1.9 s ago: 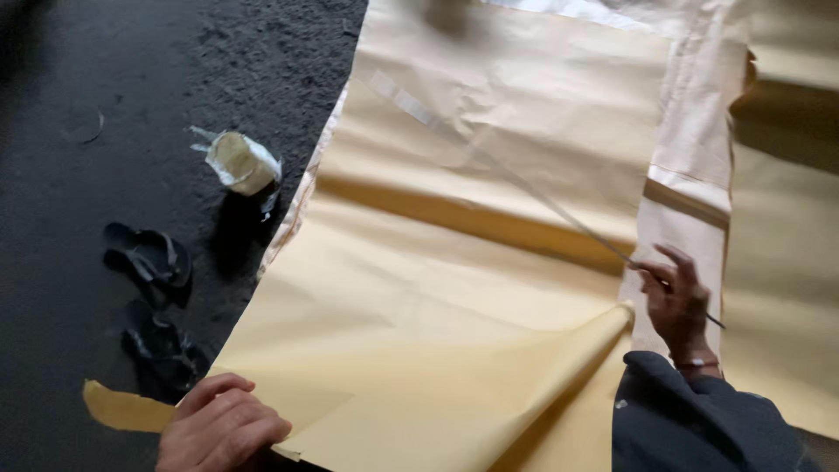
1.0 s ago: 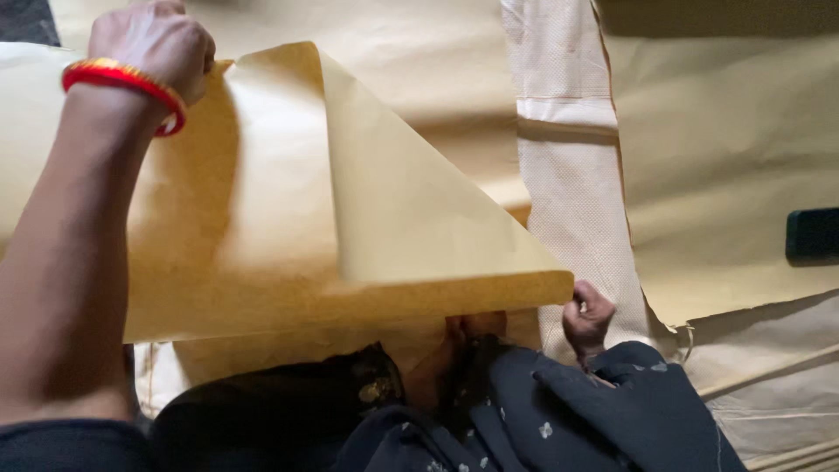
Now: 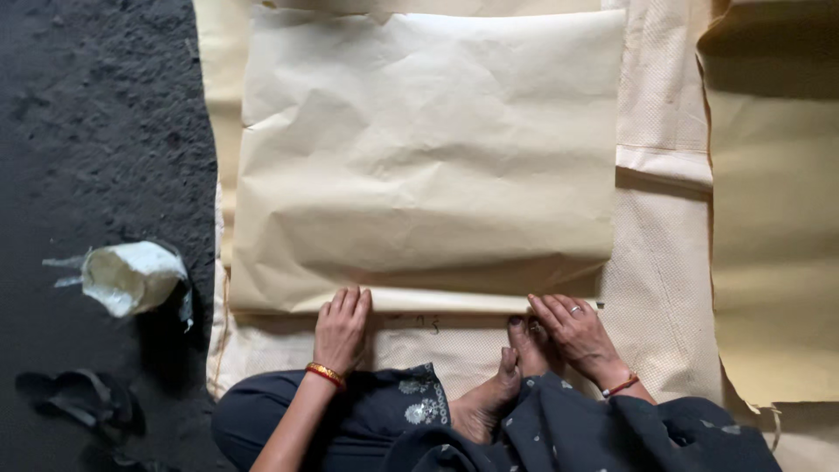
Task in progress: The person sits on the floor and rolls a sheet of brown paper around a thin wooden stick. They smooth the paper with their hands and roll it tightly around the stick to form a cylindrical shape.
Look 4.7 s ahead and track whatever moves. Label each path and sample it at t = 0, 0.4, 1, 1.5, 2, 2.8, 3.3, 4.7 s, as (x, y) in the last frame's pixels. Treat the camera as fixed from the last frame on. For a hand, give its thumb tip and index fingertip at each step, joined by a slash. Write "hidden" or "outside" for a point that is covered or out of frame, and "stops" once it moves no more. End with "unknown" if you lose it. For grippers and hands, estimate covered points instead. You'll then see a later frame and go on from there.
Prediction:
brown paper sheet: (426, 164) (488, 122) (467, 130) (469, 149) (469, 174) (474, 174) (451, 183) (487, 151)
thin dark stick: hidden hidden (474, 289) (474, 296) (469, 301) (469, 299) (461, 308) (459, 285)
left hand: (358, 318)/(365, 289) (400, 242)/(401, 242) (397, 269)/(372, 254) (449, 284)/(441, 273) (381, 291)/(375, 280) (443, 276)/(441, 278) (329, 280)/(326, 282) (359, 266)/(346, 254)
right hand: (546, 326)/(535, 293) (630, 280)/(622, 250) (567, 287)/(592, 243) (475, 284)/(472, 273) (545, 290)/(553, 283) (468, 286)/(464, 281) (608, 290)/(622, 284) (619, 264)/(630, 268)

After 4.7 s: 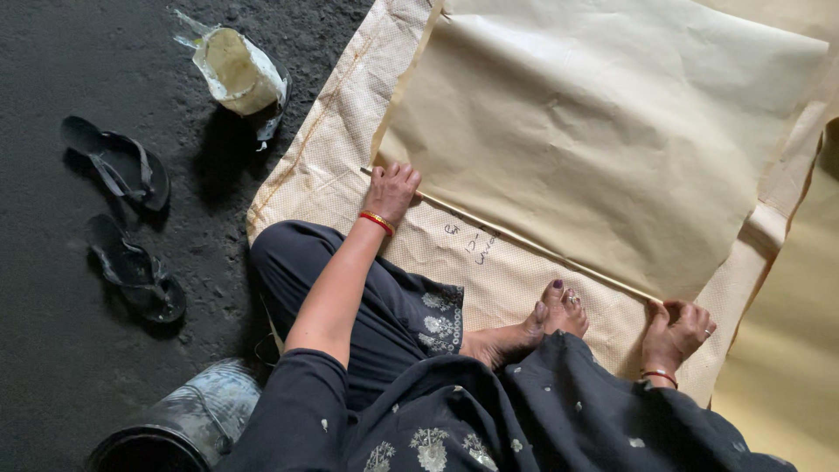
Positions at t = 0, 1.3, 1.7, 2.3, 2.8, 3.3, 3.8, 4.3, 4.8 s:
brown paper sheet: (596, 144) (558, 151) (553, 161) (554, 163) (567, 164) (555, 166) (543, 181) (525, 186) (551, 193)
thin dark stick: (527, 243) (510, 246) (509, 250) (508, 247) (521, 241) (521, 236) (504, 252) (486, 269) (522, 254)
left hand: (421, 195)/(415, 178) (492, 241)/(492, 229) (397, 203)/(392, 192) (400, 199)/(396, 187) (448, 192)/(401, 165) (499, 221)/(494, 211) (481, 267)/(486, 260) (477, 272)/(476, 258) (495, 246)/(493, 236)
right hand: (654, 300)/(663, 307) (517, 256)/(520, 247) (626, 306)/(639, 304) (626, 307)/(647, 299) (607, 262)/(669, 276) (616, 242)/(679, 257) (613, 269)/(663, 244) (553, 246)/(597, 241) (575, 210)/(623, 210)

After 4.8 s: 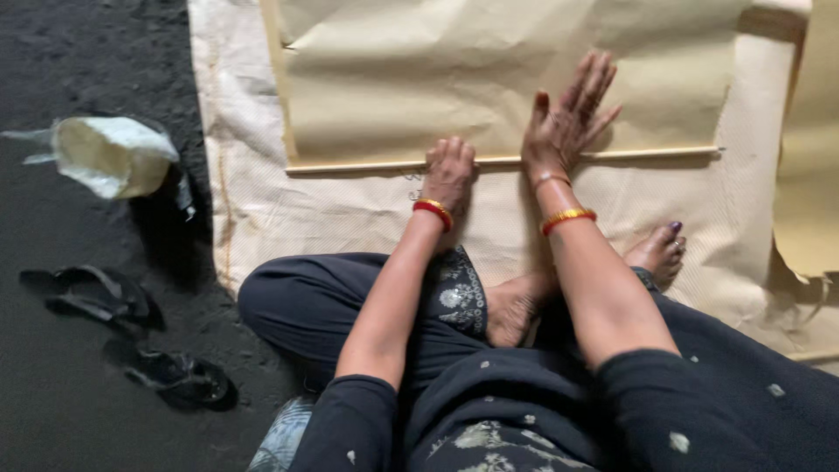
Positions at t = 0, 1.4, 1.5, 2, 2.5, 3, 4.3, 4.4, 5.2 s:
brown paper sheet: (505, 79) (470, 103) (468, 100) (503, 101) (499, 85) (468, 120) (472, 132) (468, 118) (464, 152)
thin dark stick: (505, 161) (475, 193) (475, 185) (497, 197) (491, 164) (469, 206) (483, 172) (480, 150) (466, 160)
left hand: (475, 165)/(468, 156) (480, 199)/(474, 186) (484, 189)/(475, 174) (499, 193)/(488, 180) (496, 168)/(481, 150) (492, 209)/(477, 196) (495, 173)/(489, 161) (495, 154)/(487, 139) (484, 162)/(470, 149)
right hand: (537, 86)/(592, 55) (544, 127)/(592, 99) (544, 108)/(595, 81) (512, 171)/(550, 139) (509, 77)/(560, 42) (513, 178)/(554, 144) (508, 109)/(554, 70) (509, 74)/(556, 34) (530, 65)/(582, 27)

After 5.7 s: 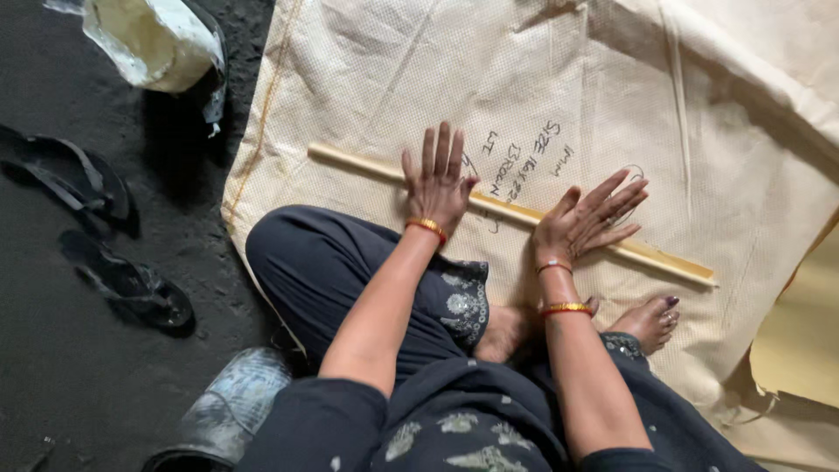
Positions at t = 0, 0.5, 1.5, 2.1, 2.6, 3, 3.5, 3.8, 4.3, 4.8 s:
brown paper sheet: (511, 212) (516, 180) (490, 183) (513, 128) (537, 115) (537, 119) (585, 230) (609, 208) (623, 154) (620, 126)
thin dark stick: (514, 216) (520, 181) hidden hidden hidden hidden hidden hidden hidden hidden
left hand: (480, 174)/(455, 130) (509, 135)/(490, 88) (478, 179)/(467, 166) (504, 125)/(487, 104) (510, 108)/(491, 92) (527, 118)/(520, 95) (467, 136)/(443, 88) (503, 98)/(486, 47) (546, 41)/outside (518, 84)/(526, 69)
right hand: (571, 181)/(623, 167) (531, 116)/(584, 90) (665, 208)/(713, 194) (736, 99)/(765, 91) (745, 119)/(790, 109) (736, 106)/(806, 102) (571, 179)/(625, 166) (499, 111)/(549, 86) (547, 45)/(610, 31) (577, 14)/outside

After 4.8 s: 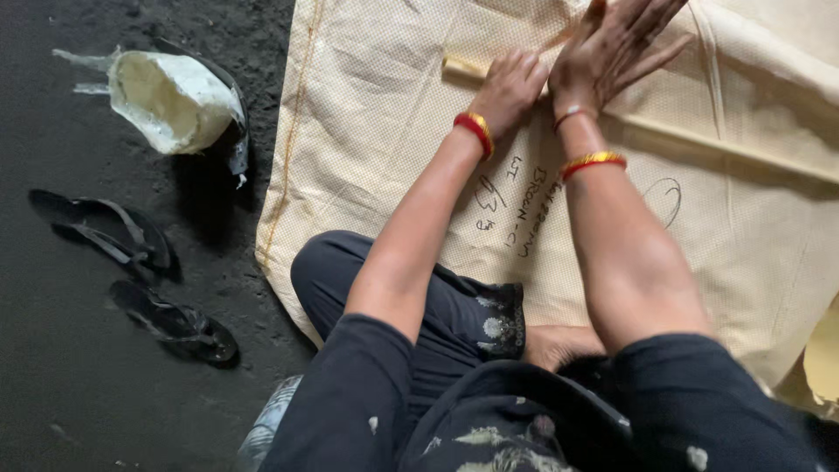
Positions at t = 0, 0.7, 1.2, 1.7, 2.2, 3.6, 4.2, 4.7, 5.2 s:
brown paper sheet: (649, 126) (627, 205) (629, 159) (632, 123) (627, 230) (637, 102) (628, 209) (648, 146) (677, 110)
left hand: (536, 88)/(543, 73) (526, 108)/(515, 56) (522, 54)/outside (513, 90)/(518, 72) (489, 185)/(480, 150) (509, 68)/(524, 39) (497, 113)/(478, 63) (504, 41)/outside (535, 94)/(543, 66)
right hand: (596, 13)/outside (527, 124)/(581, 99) (543, 73)/(604, 52) outside (522, 154)/(574, 127) (560, 13)/(570, 24) (510, 147)/(562, 115) (548, 68)/(612, 38) outside

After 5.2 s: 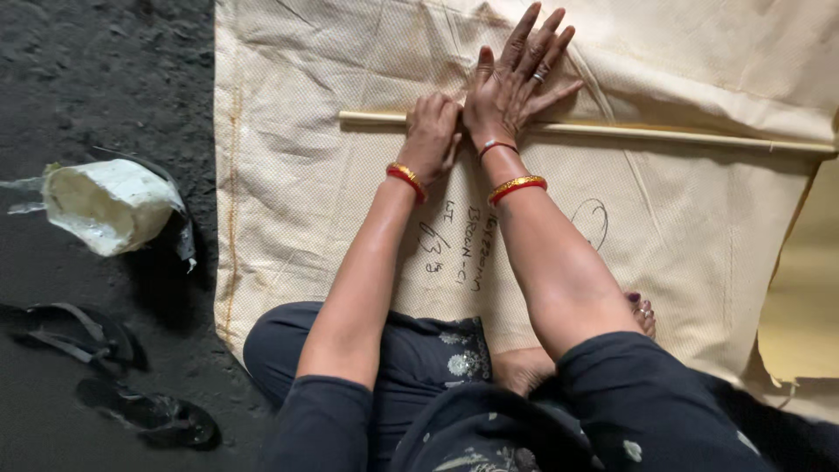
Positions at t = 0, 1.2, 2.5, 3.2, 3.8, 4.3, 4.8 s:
brown paper sheet: (587, 131) (479, 189) (514, 196) (512, 188) (523, 193) (386, 161) (466, 166)
left hand: (462, 133)/(463, 108) (425, 186)/(421, 173) (456, 187)/(452, 181) (454, 181)/(450, 176) (498, 195)/(495, 154) (512, 198)/(507, 160) (511, 200)/(504, 168)
right hand: (482, 43)/(537, 4) (636, 177)/(673, 145) (546, 221)/(553, 197) (562, 201)/(567, 201) (279, 172)/(230, 138) (195, 164)/(168, 163) (262, 143)/(236, 154)

